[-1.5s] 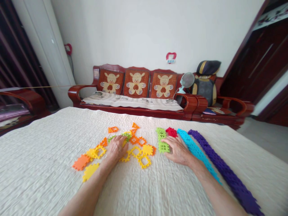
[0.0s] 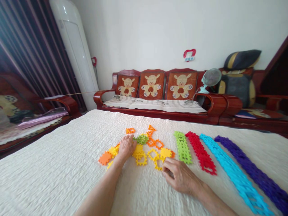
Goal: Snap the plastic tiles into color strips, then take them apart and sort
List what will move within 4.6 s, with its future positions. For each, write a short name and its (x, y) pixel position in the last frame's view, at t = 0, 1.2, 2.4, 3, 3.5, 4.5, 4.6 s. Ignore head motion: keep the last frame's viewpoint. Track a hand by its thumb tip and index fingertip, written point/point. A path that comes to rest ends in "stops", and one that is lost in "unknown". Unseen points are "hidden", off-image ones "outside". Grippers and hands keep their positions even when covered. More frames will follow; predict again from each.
green cutout tile: (134, 140) (160, 159) (165, 159) (189, 164) (187, 161) stops
green square frame tile: (142, 140) (142, 140) (142, 140) (142, 140) (142, 140) (147, 137) (153, 148)
green patterned tile: (142, 139) (142, 139) (142, 139) (142, 139) (142, 139) (147, 136) (153, 145)
left hand: (134, 141)/(134, 136) (161, 153)/(160, 151) (159, 149)/(158, 156) (153, 141)/(153, 147) (136, 137)/(137, 134) (143, 138)/(145, 136) (147, 144)/(150, 144)
right hand: (166, 170)/(167, 175) (166, 163)/(161, 152) (168, 165)/(164, 151) (189, 168)/(184, 154) (180, 179)/(171, 173) (180, 178)/(174, 177) (180, 178)/(174, 178)

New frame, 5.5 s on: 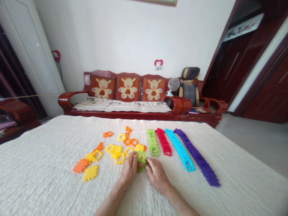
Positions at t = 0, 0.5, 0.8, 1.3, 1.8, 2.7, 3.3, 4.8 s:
green square frame tile: (141, 165) (150, 164) (154, 164) (154, 163) (156, 166) (157, 162) (158, 159) (158, 159)
green patterned tile: (141, 157) (140, 154) (139, 154) (139, 155) (139, 155) (144, 158) (157, 155) (156, 156)
left hand: (138, 155)/(138, 154) (136, 154)/(137, 155) (136, 153)/(136, 154) (136, 154)/(137, 155) (136, 154)/(137, 155) (141, 157)/(142, 157) (144, 159)/(144, 156) (143, 151)/(141, 143)
right hand: (149, 168)/(145, 161) (155, 161)/(151, 159) (160, 162)/(155, 156) (159, 167)/(152, 160) (159, 171)/(151, 161) (151, 163)/(149, 153) (163, 155)/(160, 151) (151, 169)/(148, 170)

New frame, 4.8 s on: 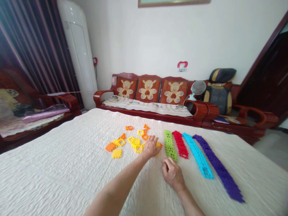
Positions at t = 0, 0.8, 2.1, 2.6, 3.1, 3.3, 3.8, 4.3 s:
solid orange square tile: (111, 147) (111, 147) (113, 143) (142, 146) (142, 145) (145, 146) hidden hidden
orange square frame tile: (159, 147) (143, 153) (145, 155) (145, 155) (145, 155) (145, 155) (153, 153) (153, 152)
left hand: (159, 147)/(158, 139) (139, 158)/(142, 152) (112, 142)/(111, 136) (143, 149)/(144, 143) (144, 152)/(147, 152) (145, 151)/(148, 148) (151, 150)/(153, 151) (148, 149)/(150, 150)

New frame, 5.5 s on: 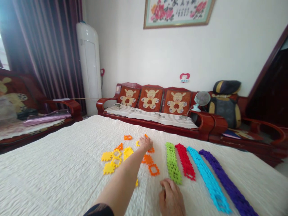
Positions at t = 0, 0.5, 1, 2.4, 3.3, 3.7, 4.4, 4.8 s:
small orange cutout tile: (128, 137) hidden hidden (151, 151) stops
orange triangle tile: (120, 147) (120, 147) (120, 147) (140, 147) (141, 149) stops
small yellow frame tile: (139, 143) (139, 143) (139, 143) (139, 143) (139, 145) (130, 144) (132, 147) (131, 147)
left hand: (152, 141)/(149, 139) (135, 136)/(134, 135) unknown

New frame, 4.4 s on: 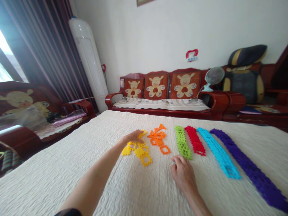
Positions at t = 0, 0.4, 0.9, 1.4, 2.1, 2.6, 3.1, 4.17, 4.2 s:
solid orange square tile: (159, 142) (159, 142) (159, 142) (159, 142) (159, 142) (159, 142) (157, 136) (155, 139) (155, 139)
solid yellow square tile: (126, 151) (126, 151) (126, 150) (129, 151) (132, 149) stops
left hand: (143, 143)/(144, 132) (134, 134)/(135, 130) (126, 152)/(126, 146) (128, 143)/(126, 140) (135, 139)/(135, 136) (141, 134)/(140, 132) (143, 133)/(144, 132) (141, 136)/(142, 129) (141, 135)/(142, 129)
right hand: (176, 164)/(172, 160) (176, 164)/(172, 159) (176, 162)/(172, 159) (176, 163)/(172, 160) (176, 163)/(172, 160) (170, 159)/(167, 150) (156, 137)/(158, 132) (156, 131)/(157, 129) (156, 131)/(157, 129)

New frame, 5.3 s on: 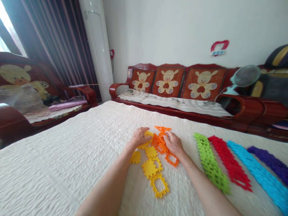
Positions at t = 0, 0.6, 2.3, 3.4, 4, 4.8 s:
solid orange square tile: (164, 148) (163, 148) (158, 144) stops
small yellow frame tile: (148, 135) (148, 136) (167, 131) (176, 138) stops
small yellow tile: hidden hidden hidden (163, 151) (160, 149) (184, 130)
left hand: (150, 136)/(149, 129) (148, 138)/(149, 129) (159, 128)/(158, 126) (143, 131)/(144, 129) stops
right hand: (166, 136)/(164, 132) (165, 136)/(164, 133) (165, 137)/(165, 125) (165, 140)/(162, 136) (164, 150)/(160, 146) (188, 130)/(183, 126)

